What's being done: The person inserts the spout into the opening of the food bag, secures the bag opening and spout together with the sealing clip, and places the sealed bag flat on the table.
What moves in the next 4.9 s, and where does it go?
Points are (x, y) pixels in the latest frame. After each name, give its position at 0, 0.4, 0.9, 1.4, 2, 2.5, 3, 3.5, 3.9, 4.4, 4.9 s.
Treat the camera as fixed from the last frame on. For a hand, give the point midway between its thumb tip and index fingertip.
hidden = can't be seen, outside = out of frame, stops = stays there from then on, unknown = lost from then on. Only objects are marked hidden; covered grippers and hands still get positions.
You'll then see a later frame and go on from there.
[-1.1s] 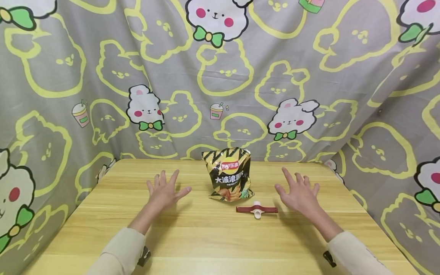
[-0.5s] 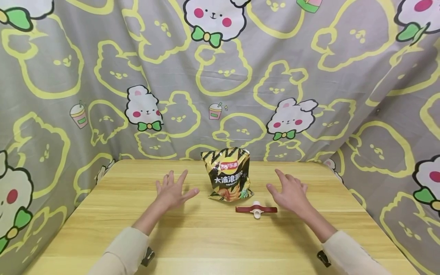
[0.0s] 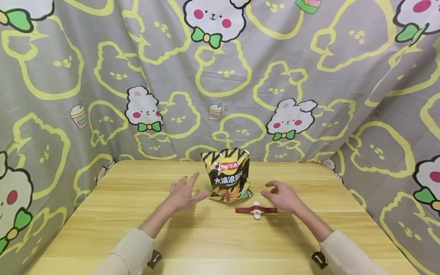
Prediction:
red sealing clip: (256, 209) (256, 209) (256, 209) (256, 209) (254, 209) (247, 210) stops
white plastic spout: (256, 212) (256, 212) (256, 212) (257, 212) (255, 211) (248, 212) (246, 211) stops
left hand: (202, 183) (209, 191) (218, 207) (227, 208) (230, 210) (232, 210) (229, 211) (227, 212) (227, 211) (229, 211) (230, 209)
right hand: (265, 190) (264, 200) (267, 208) (269, 215) (267, 215) (260, 215) (259, 215) (260, 215) (262, 215) (262, 215) (254, 211)

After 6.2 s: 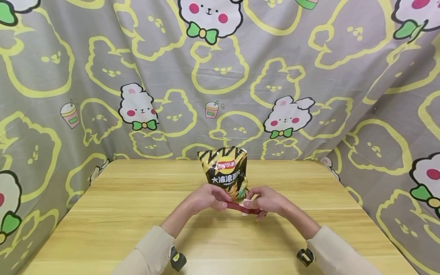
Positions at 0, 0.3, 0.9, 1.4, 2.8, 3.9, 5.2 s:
white plastic spout: (246, 205) (247, 205) (246, 206) (244, 207) (250, 200) (248, 186) (247, 152)
left hand: (229, 206) (229, 206) (229, 208) (228, 210) (227, 181) (228, 152) (229, 156)
right hand: (245, 205) (245, 206) (245, 208) (245, 206) (250, 199) (248, 184) (249, 148)

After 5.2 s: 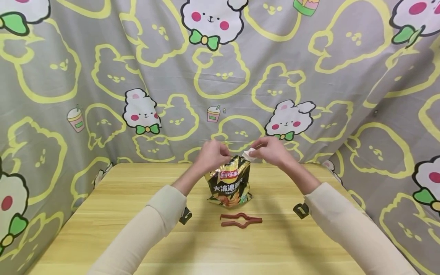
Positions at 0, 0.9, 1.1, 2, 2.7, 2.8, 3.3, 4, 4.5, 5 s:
right hand: (251, 151) (250, 152) (251, 154) (246, 156) (246, 156) (246, 156) (256, 163) (251, 199) (253, 221) (253, 224)

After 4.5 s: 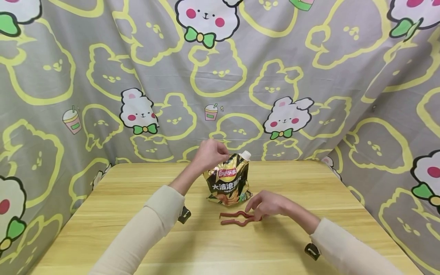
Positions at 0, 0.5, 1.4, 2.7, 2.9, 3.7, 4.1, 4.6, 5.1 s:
red sealing clip: (241, 218) (241, 217) (245, 216) (268, 167) (263, 167) (242, 160) stops
right hand: (252, 219) (252, 222) (260, 218) (282, 177) (277, 176) (256, 170) (253, 166) stops

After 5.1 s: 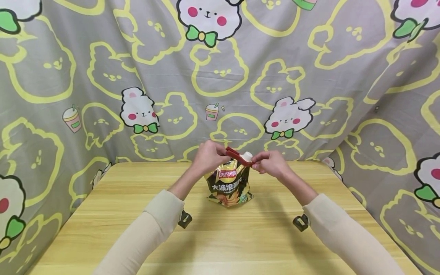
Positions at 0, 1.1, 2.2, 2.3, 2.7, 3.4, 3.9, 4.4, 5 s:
black and yellow chip bag: (228, 181) (228, 181) (228, 181) (228, 180) (228, 180) (228, 180) (229, 179) (228, 176) (229, 171)
white plastic spout: (246, 157) (247, 158) (247, 159) (246, 158) (247, 158) (246, 158) (247, 154) (247, 152) (248, 148)
left hand: (230, 160) (232, 152) (233, 153) (233, 153) (233, 152) (225, 153) (220, 151) (207, 149) (211, 175)
right hand: (253, 165) (253, 166) (244, 166) (244, 166) (244, 165) (245, 167) (251, 170) (253, 174) (249, 177)

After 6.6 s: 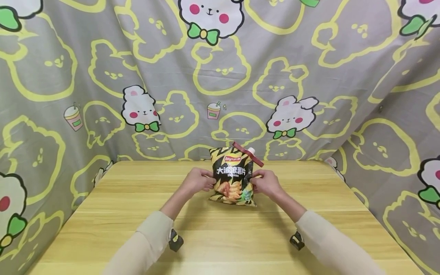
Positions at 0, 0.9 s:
black and yellow chip bag: (232, 175) (232, 191)
red sealing clip: (248, 154) (245, 172)
white plastic spout: (251, 151) (247, 170)
left hand: (215, 180) (214, 191)
right hand: (251, 181) (250, 193)

